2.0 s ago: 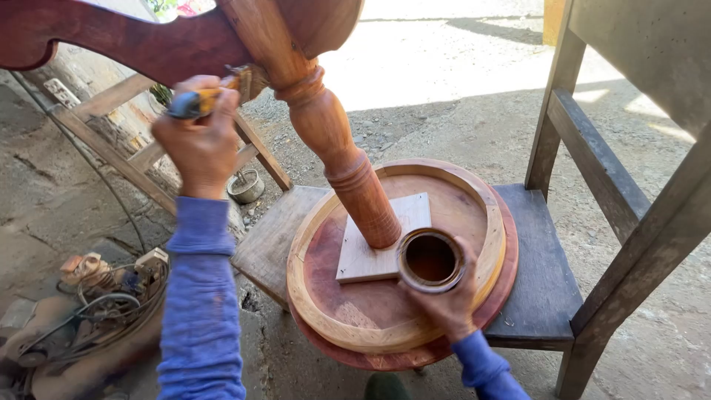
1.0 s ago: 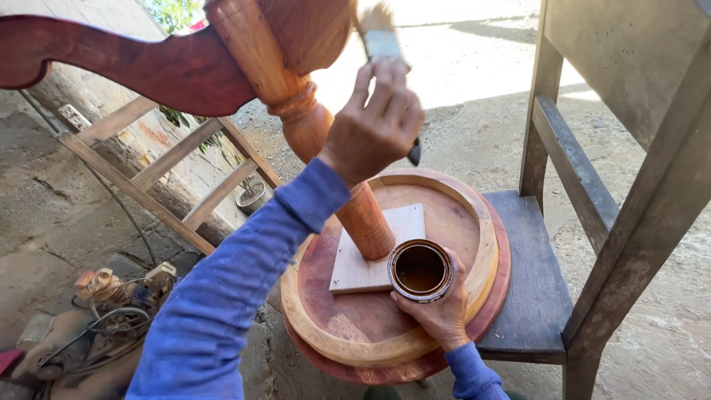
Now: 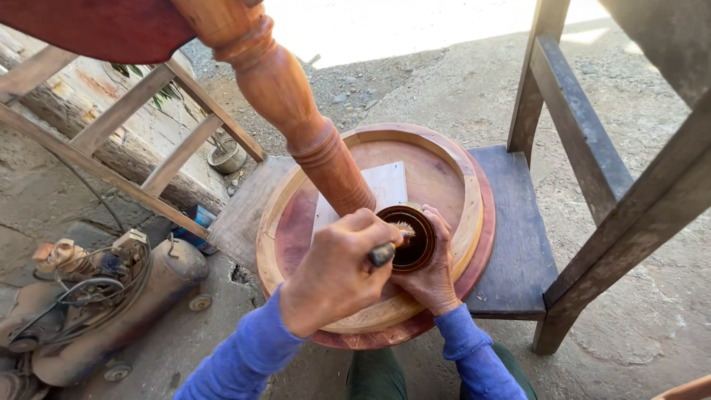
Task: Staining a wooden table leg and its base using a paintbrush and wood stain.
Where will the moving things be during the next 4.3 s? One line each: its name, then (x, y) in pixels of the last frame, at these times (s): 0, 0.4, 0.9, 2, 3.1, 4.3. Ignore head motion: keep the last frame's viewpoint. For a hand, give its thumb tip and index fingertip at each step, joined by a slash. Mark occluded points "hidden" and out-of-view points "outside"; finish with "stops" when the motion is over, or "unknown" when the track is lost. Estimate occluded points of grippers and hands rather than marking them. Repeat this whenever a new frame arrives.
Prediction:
paintbrush with yellow and black handle: (390, 244) (404, 248) (406, 240) (342, 239) outside outside
left hand: (389, 253)/(397, 239) (407, 255)/(411, 247) (410, 251)/(407, 244) (341, 225)/(337, 230) outside outside
right hand: (379, 265)/(429, 212) (383, 265)/(426, 217) (384, 264)/(427, 217) (379, 265)/(433, 219) (388, 260)/(443, 211) (387, 260)/(444, 212)

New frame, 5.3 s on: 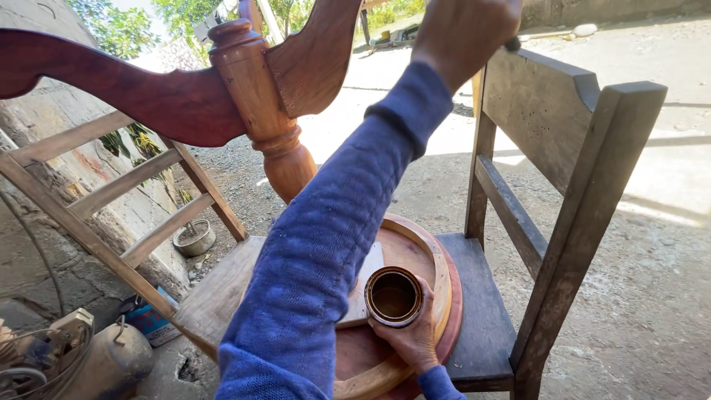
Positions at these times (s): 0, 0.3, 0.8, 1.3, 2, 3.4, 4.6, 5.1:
paintbrush with yellow and black handle: (395, 64) (376, 67) (311, 152) (313, 159) (306, 251) (245, 185) (233, 239) (255, 253)

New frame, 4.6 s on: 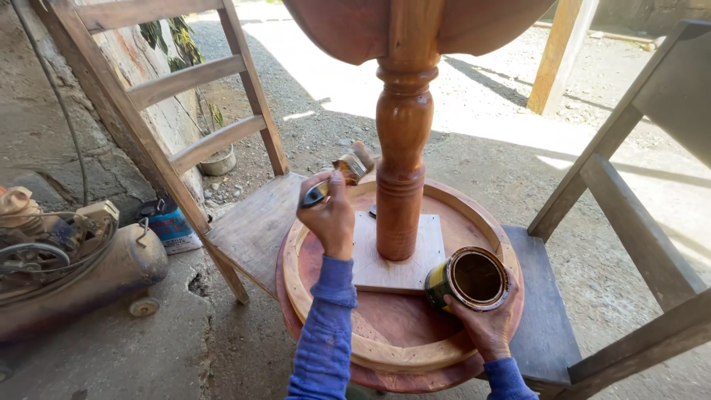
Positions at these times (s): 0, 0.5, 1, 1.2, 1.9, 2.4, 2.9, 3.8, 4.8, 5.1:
paintbrush with yellow and black handle: (339, 178) (350, 199) (343, 233) (385, 224) (328, 205) (403, 257) (394, 286) (389, 256) (398, 237) (396, 230)
left hand: (338, 171)/(335, 172) (346, 191)/(342, 195) (345, 225)/(344, 227) (381, 218)/(381, 221) (337, 206)/(338, 206) (407, 266)/(414, 254) (390, 290)/(398, 282) (385, 259)/(394, 253) (400, 252)/(411, 240) (388, 235)/(399, 232)

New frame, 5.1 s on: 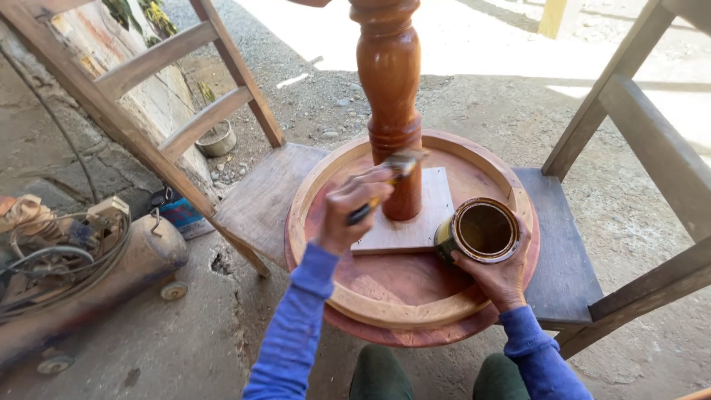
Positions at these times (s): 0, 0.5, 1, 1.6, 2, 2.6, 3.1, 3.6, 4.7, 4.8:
paintbrush with yellow and black handle: (386, 187) (386, 180) (336, 147) (406, 179) (387, 263) (334, 270) (308, 222) (302, 216) (460, 253) (462, 253)
open can of wood stain: (480, 231) (478, 230) (480, 230) (482, 226) (486, 228) (452, 250) (395, 256) (458, 257) (470, 255) (468, 252)
round wooden pedestal table: (398, 178) (398, 178) (398, 178) (398, 178) (398, 178) (398, 177) (410, 175) (405, 177) (414, 183) (414, 183)
left hand: (378, 194)/(388, 189) (401, 192)/(402, 178) (349, 150)/(347, 140) (411, 201)/(417, 189) (402, 275)/(394, 264) (344, 274)/(337, 269) (311, 221)/(307, 217) (305, 213)/(303, 209) (482, 261)/(469, 255) (483, 256)/(470, 254)
right hand: (454, 254)/(513, 214) (452, 253)/(512, 212) (454, 252)/(511, 212) (454, 249)/(516, 213) (457, 250)/(515, 215) (425, 272)/(481, 230) (371, 279)/(425, 236) (437, 284)/(492, 238) (442, 279)/(497, 238) (442, 276)/(497, 236)

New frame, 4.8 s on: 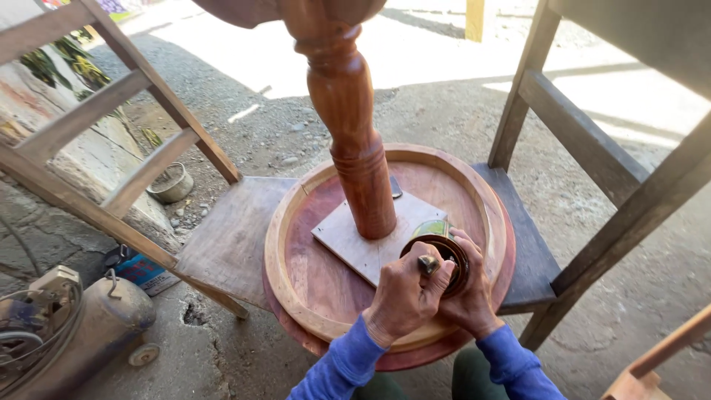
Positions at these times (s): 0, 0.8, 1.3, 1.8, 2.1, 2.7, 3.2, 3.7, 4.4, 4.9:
paintbrush with yellow and black handle: (429, 263) (386, 272) (373, 159) (321, 119) (372, 121) (349, 165) (386, 268) (358, 248) (372, 231) (363, 215)
open can of wood stain: (438, 259) (444, 256) (448, 252) (449, 252) (450, 252) (453, 250) (452, 250) (456, 251) stops
left hand: (449, 262)/(436, 262) (375, 254)/(375, 260) (377, 178)/(364, 168) (340, 138)/(332, 126) (389, 139)/(389, 124) (360, 189)/(363, 177) (385, 275)/(391, 268) (359, 263)/(365, 258) (378, 248)/(381, 241) (377, 223)/(377, 211)
right hand: (419, 288)/(460, 239) (422, 283)/(471, 231) (426, 278)/(478, 229) (425, 277)/(477, 228) (427, 275)/(479, 228) (428, 276)/(481, 230) (429, 275)/(483, 229) (429, 276)/(484, 229) (434, 273)/(489, 229) (436, 274)/(491, 227)

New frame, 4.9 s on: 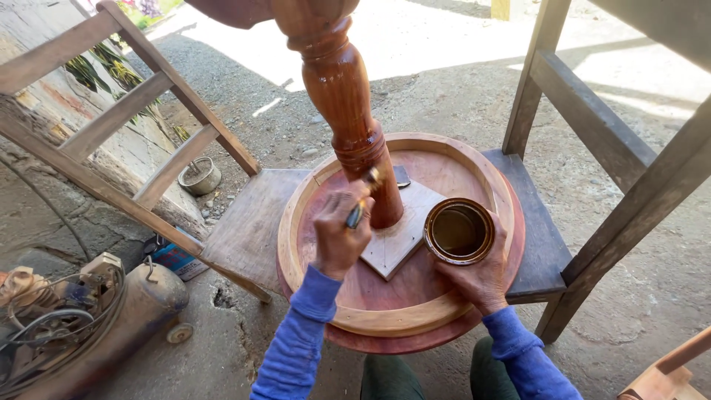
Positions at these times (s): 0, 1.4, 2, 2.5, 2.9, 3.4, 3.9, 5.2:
paintbrush with yellow and black handle: (362, 200) (297, 189) (307, 227) (328, 288) (279, 257) (344, 205) (304, 191) (360, 311)
open can of wood stain: (458, 232) (455, 235) (455, 241) (448, 241) (441, 258) (450, 258) (452, 259) (465, 236)
left hand: (375, 207)/(375, 196) (306, 187)/(303, 188) (314, 233)/(310, 234) (338, 288)/(328, 288) (278, 247)/(280, 249) (338, 203)/(339, 211) (296, 190)/(296, 195) (367, 313)/(358, 308)
right hand: (435, 257)/(490, 210) (432, 260)/(486, 215) (432, 265)/(485, 220) (424, 267)/(476, 222) (421, 283)/(472, 234) (426, 283)/(480, 239) (428, 282)/(485, 238) (443, 253)/(493, 220)

